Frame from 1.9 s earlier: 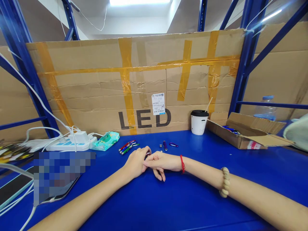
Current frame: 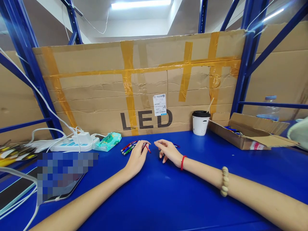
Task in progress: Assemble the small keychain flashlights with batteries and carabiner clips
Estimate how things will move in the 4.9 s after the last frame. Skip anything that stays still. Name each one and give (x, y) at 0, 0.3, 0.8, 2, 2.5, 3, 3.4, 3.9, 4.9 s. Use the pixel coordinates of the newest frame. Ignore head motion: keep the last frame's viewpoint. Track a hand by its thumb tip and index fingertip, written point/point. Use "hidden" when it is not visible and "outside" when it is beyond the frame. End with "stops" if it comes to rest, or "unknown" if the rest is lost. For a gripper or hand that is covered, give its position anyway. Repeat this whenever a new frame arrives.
red flashlight body: (144, 146) (148, 149) (147, 149) (147, 150) (150, 149) (147, 152) (147, 153) (148, 151) (150, 147)
red flashlight cap with carabiner: (149, 150) (151, 151) (151, 149) (153, 150) (155, 148) (155, 154) (155, 155) (156, 153) (155, 140)
left hand: (148, 144)/(151, 145) (151, 148)/(154, 147) (149, 148)/(153, 148) (147, 143)/(147, 156) (152, 146)/(149, 155) (150, 144)/(144, 155) (150, 146)/(145, 158) (152, 145)/(147, 157) (154, 146)/(151, 152)
right hand: (153, 142)/(153, 144) (151, 145)/(148, 153) (150, 148)/(147, 148) (150, 151)/(148, 154) (153, 147)/(152, 153) (149, 156)/(148, 159) (149, 158)/(153, 165) (151, 154)/(152, 161) (155, 142)/(152, 145)

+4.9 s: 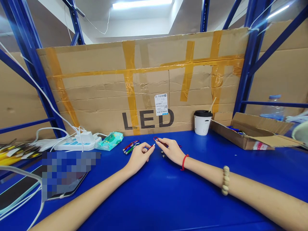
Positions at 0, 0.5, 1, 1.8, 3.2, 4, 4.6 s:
red flashlight cap with carabiner: (157, 140) (160, 138) hidden hidden (175, 136) (178, 139) (180, 144)
right hand: (157, 141)/(154, 144) (162, 139)/(159, 138) (168, 140)/(166, 140) (174, 137)/(173, 139) (175, 134)/(175, 140) (174, 133)/(175, 140) (172, 137)/(181, 144)

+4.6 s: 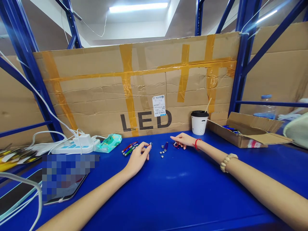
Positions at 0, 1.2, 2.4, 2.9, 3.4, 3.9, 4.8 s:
red flashlight body: (147, 146) (146, 148) (149, 152) (151, 150) (151, 152) (153, 154) (153, 143)
left hand: (151, 145)/(152, 149) (152, 146)/(152, 149) (154, 151)/(152, 151) (154, 149)/(154, 157) (156, 152)/(156, 152) (155, 154)/(158, 154) (150, 150)/(150, 144)
right hand: (170, 137)/(179, 144) (171, 139)/(179, 144) (153, 145)/(154, 151) (153, 145)/(155, 151) (161, 142)/(162, 145) (161, 143)/(162, 147) (158, 142)/(155, 142)

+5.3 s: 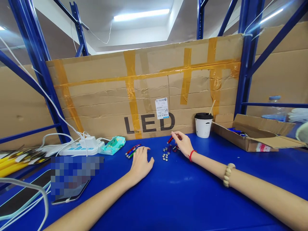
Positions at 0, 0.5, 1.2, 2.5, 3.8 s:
red flashlight body: (170, 139) (169, 145) (173, 148) hidden hidden
green flashlight body: (131, 155) hidden hidden (142, 160) (157, 159)
green flashlight cap with carabiner: hidden hidden hidden (149, 159) (167, 163)
left hand: (151, 157)/(150, 150) (151, 157)/(148, 150) (150, 155)/(146, 149) (136, 166)/(140, 160) (156, 158)/(159, 156)
right hand: (172, 132)/(171, 136) (167, 145)/(169, 147) (172, 136)/(174, 146) (164, 163)/(166, 167) (163, 162)/(159, 157)

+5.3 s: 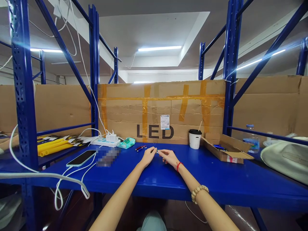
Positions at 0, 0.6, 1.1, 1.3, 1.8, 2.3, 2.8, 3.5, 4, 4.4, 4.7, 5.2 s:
green flashlight body: (156, 151) (156, 155) (159, 153) (159, 152) (152, 153) (152, 154) (151, 154) (151, 154) (151, 154) (154, 155) (160, 156) (163, 149)
green flashlight cap with carabiner: (160, 153) (161, 157) (163, 155) (164, 150) (174, 150) (171, 148) (171, 152) hidden hidden hidden hidden hidden
left hand: (157, 147)/(156, 154) (156, 151)/(156, 158) (158, 152)/(158, 157) (160, 155)/(160, 154) (155, 152)/(153, 153) (155, 153)/(153, 154) (155, 153)/(154, 154) (155, 152)/(154, 155) (155, 152)/(154, 155) (158, 155)/(157, 155) (160, 156)/(160, 155) (157, 152)/(157, 148)
right hand: (157, 151)/(156, 153) (157, 157)/(157, 161) (160, 154)/(158, 156) (163, 151)/(160, 151) (175, 149)/(175, 147) (175, 148)/(172, 145) (173, 152)/(171, 149) (177, 156)/(180, 154) (172, 150)/(170, 153) (161, 155)/(161, 159) (159, 161)/(158, 157) (163, 153)/(163, 151)

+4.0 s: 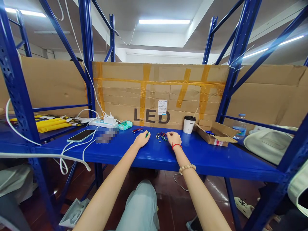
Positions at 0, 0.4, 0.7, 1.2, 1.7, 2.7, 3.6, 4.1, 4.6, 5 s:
green flashlight body: (147, 135) (149, 135) (154, 136) (158, 131) (168, 132) (165, 134) (166, 133) (167, 134) (169, 135) (171, 135)
left hand: (150, 133)/(149, 136) (153, 136)/(152, 136) (154, 137)/(155, 136) (152, 133)/(152, 130) (146, 134)/(149, 131) (146, 134)/(149, 131) (148, 137)/(151, 134) (155, 142)/(158, 141) (154, 141)/(156, 139) (153, 141)/(154, 138)
right hand: (166, 132)/(164, 135) (156, 136)/(155, 139) (153, 141)/(152, 138) (158, 135)/(157, 133) (168, 134)/(170, 134) (165, 132)/(164, 133) (169, 130)/(166, 130) unknown

